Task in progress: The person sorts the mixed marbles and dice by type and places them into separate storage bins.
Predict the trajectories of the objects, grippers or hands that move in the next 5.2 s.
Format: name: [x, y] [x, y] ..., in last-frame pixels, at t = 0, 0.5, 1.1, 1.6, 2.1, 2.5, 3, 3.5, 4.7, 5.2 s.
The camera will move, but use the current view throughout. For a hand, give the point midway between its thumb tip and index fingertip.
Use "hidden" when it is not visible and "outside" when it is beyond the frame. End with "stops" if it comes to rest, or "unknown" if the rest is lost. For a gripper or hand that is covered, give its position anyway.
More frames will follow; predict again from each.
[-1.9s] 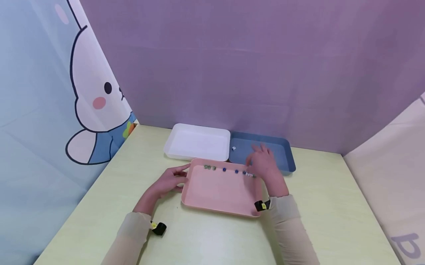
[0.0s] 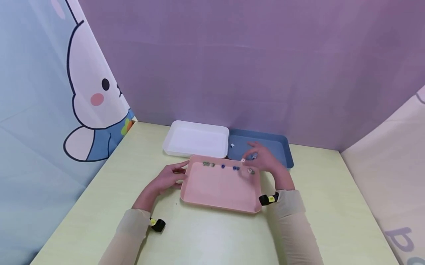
white die: [243, 160] [249, 152] [259, 148] [264, 148] [266, 148] [262, 161] stops
right hand: [242, 164] [248, 155] [258, 150] [263, 150] [265, 149] [265, 150] [262, 152] [253, 161] [249, 169] [248, 173]

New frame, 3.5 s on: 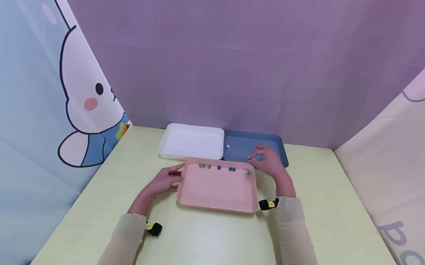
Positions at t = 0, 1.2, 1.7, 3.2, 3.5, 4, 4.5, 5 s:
white die: [246, 171] hidden hidden [255, 148] [261, 146] [263, 146] [262, 152] [265, 161]
right hand: [248, 161] [245, 170] [243, 173] [254, 150] [260, 148] stops

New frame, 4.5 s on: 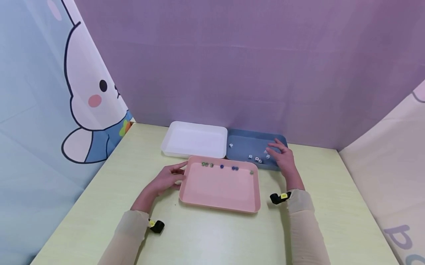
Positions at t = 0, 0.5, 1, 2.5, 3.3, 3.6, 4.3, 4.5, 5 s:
white die: [266, 152] [268, 161] stops
right hand: [266, 147] [266, 148] [269, 150] [256, 183] stops

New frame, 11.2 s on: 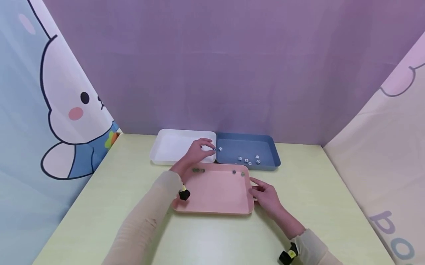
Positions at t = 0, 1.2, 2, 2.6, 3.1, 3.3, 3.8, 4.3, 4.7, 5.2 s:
blue glass marble: [234, 172] [234, 172] [234, 172] [234, 172] [234, 172] [234, 172] [234, 172] [234, 170] [228, 161] [216, 149]
left hand: [213, 150] [212, 151] [214, 153] [231, 168] [234, 171] [234, 172] [232, 172] [233, 171] [227, 163] [216, 150]

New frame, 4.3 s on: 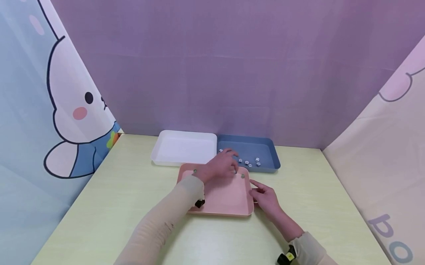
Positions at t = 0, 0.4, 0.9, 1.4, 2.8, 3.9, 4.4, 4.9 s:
blue glass marble: [235, 172] [229, 162] [218, 151] [217, 151] hidden hidden hidden hidden
left hand: [234, 173] [228, 164] [217, 152] [216, 152] [216, 153] [239, 173] [243, 175] [243, 180]

